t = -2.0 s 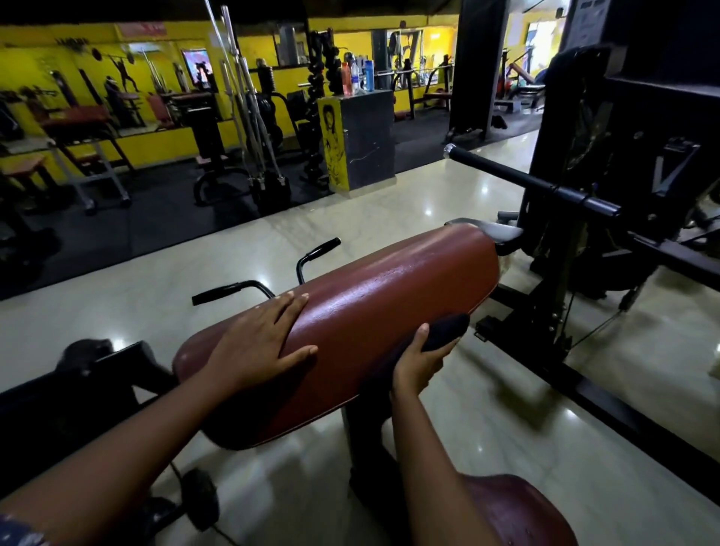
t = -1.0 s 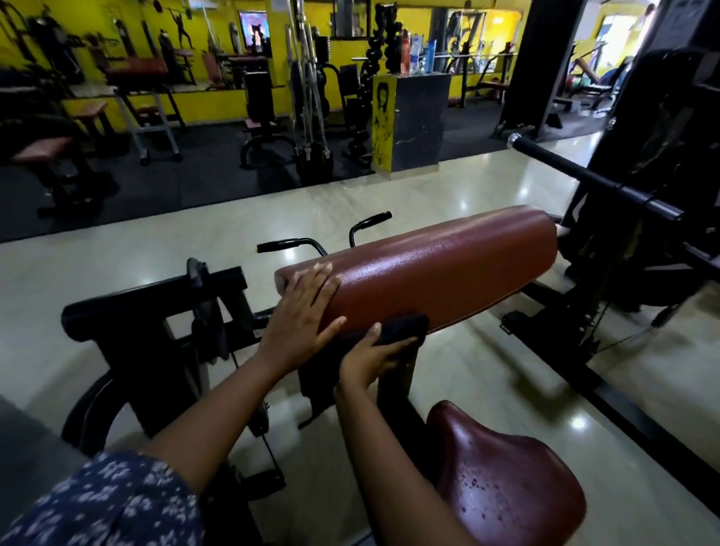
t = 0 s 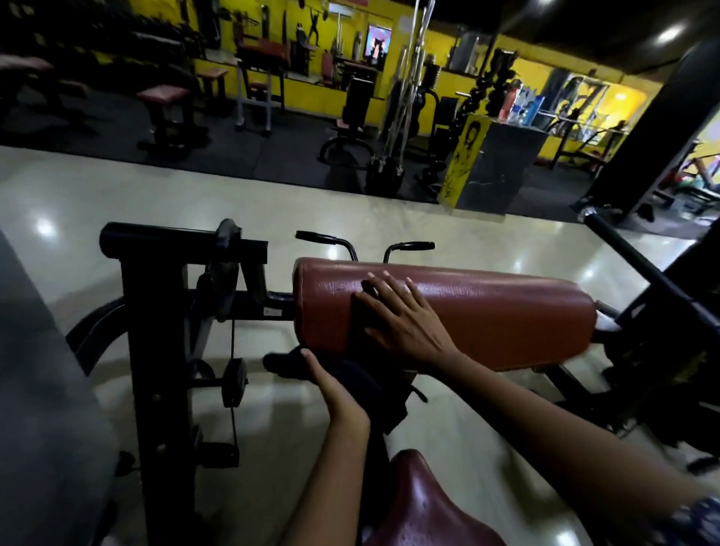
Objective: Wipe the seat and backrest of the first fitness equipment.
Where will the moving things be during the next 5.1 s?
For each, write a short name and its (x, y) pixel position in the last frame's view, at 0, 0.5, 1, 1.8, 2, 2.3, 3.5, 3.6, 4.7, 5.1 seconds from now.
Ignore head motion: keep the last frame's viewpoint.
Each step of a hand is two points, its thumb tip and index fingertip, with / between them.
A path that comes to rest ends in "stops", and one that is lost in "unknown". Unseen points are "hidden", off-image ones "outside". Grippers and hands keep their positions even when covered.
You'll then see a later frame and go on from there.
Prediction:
dark navy cleaning cloth: (351, 381) (304, 357) (312, 370) (384, 320) (379, 298) (458, 294) (511, 288) (532, 291) (500, 362) (428, 413)
left hand: (303, 341)/(322, 348) (288, 281)/(287, 306) (293, 303)/(295, 329) (358, 278)/(356, 262) (370, 266)/(354, 248) (373, 284)/(350, 279) (497, 306)/(470, 269) (518, 308)/(493, 269) (496, 320)/(483, 282) (432, 387)/(425, 344)
right hand: (366, 326)/(358, 289) (363, 319)/(355, 282) (362, 319)/(356, 280) (377, 296)/(402, 268) (351, 285)/(365, 260) (440, 275)/(445, 267) (498, 288)/(499, 273) (522, 286)/(521, 275) (501, 347)/(531, 367) (448, 385)/(473, 375)

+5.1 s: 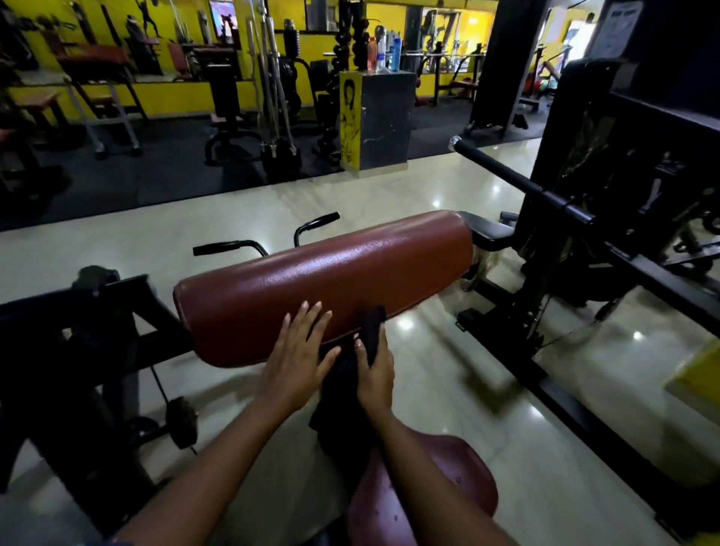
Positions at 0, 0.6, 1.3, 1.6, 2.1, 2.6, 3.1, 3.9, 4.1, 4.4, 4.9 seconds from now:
dark navy cleaning cloth: (351, 371) (423, 434) (471, 419) (508, 434) (484, 491) (443, 533) (441, 529) (351, 539) (357, 496) (364, 457) (427, 475)
left hand: (339, 348)/(327, 313) (357, 399)/(350, 387) (453, 479)/(433, 481) (511, 520)/(490, 527) outside outside outside outside outside outside (439, 529)/outside
right hand: (359, 340)/(381, 321) (394, 392)/(392, 359) (461, 427)/(428, 410) (495, 453)/(465, 447) (505, 516)/(483, 535) (469, 539)/outside (470, 534)/outside outside (362, 518)/(333, 518) (368, 492)/(342, 480) (443, 495)/(420, 506)

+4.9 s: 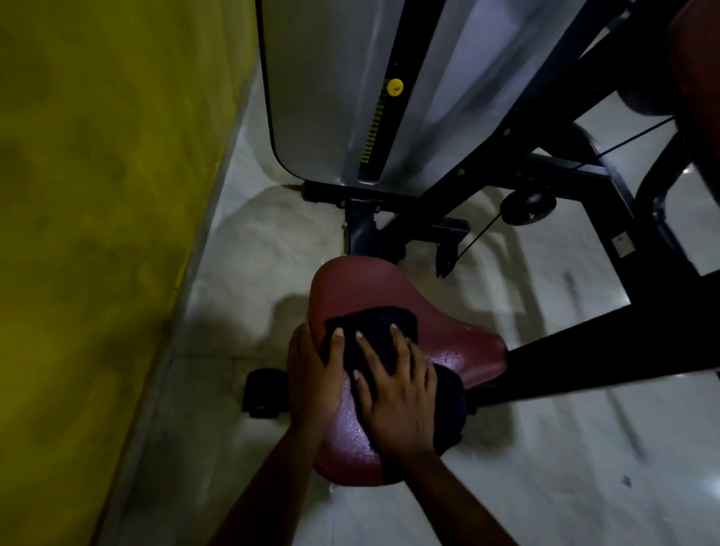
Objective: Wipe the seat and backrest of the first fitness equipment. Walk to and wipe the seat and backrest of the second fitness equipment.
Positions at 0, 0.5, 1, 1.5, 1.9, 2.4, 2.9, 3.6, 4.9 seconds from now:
dark navy cleaning cloth: (394, 360) (476, 334) (478, 380) (388, 428) (430, 335) (407, 306) (423, 326) (324, 451) hidden
left hand: (339, 331)/(310, 318) (406, 378)/(396, 336) (407, 371)/(395, 333) (328, 383)/(308, 348) (306, 339)/(308, 336) (304, 345)/(300, 337) (306, 346)/(302, 335) (276, 372)/(282, 365) unknown
right hand: (364, 365)/(369, 329) (447, 307)/(456, 304) (482, 365)/(512, 385) (344, 418)/(375, 390) (393, 320)/(413, 292) (366, 305)/(375, 272) (396, 334)/(397, 303) (302, 462)/(303, 410) unknown

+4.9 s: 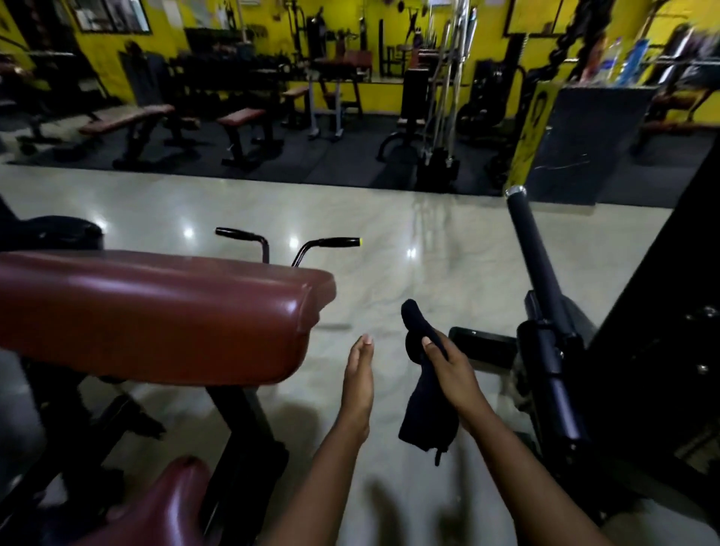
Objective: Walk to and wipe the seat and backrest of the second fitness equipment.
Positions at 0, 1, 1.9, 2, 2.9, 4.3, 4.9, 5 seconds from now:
dark navy cleaning cloth: (428, 388) (404, 205) (350, 146) (333, 141) (208, 122) outside outside outside
left hand: (369, 341)/(365, 332) (367, 176)/(364, 178) (312, 143)/(306, 147) (299, 139)/(292, 143) (181, 117)/(173, 123) outside outside outside
right hand: (423, 337)/(418, 327) (404, 176)/(401, 176) (341, 129)/(337, 128) (325, 125)/(322, 125) (194, 108)/(188, 110) outside outside outside

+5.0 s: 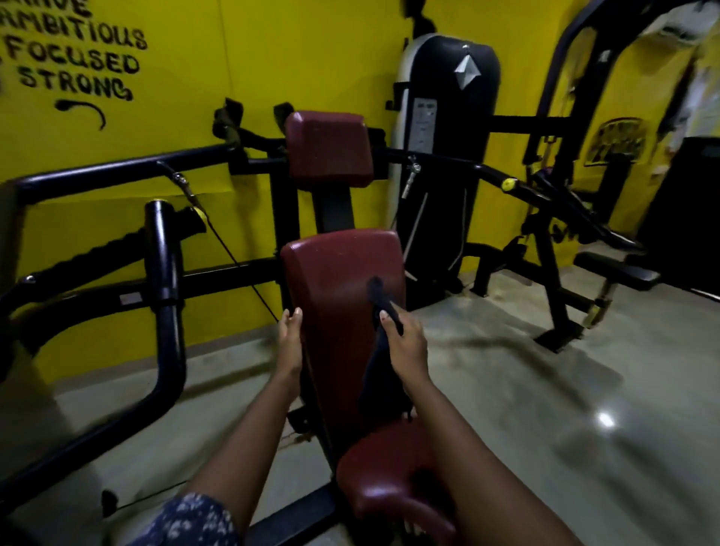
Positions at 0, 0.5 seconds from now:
dark navy cleaning cloth: (382, 355) (328, 244)
left hand: (298, 310)/(288, 308) (283, 247)/(273, 251)
right hand: (381, 312)/(384, 300) (313, 244)/(315, 225)

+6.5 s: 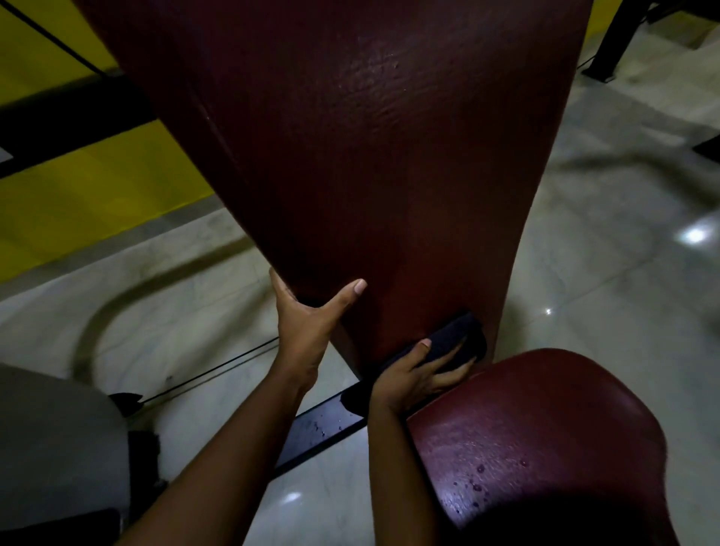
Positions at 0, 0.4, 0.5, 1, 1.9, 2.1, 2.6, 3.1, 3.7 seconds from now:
dark navy cleaning cloth: hidden hidden hidden (410, 367) outside outside outside (565, 121) (516, 251)

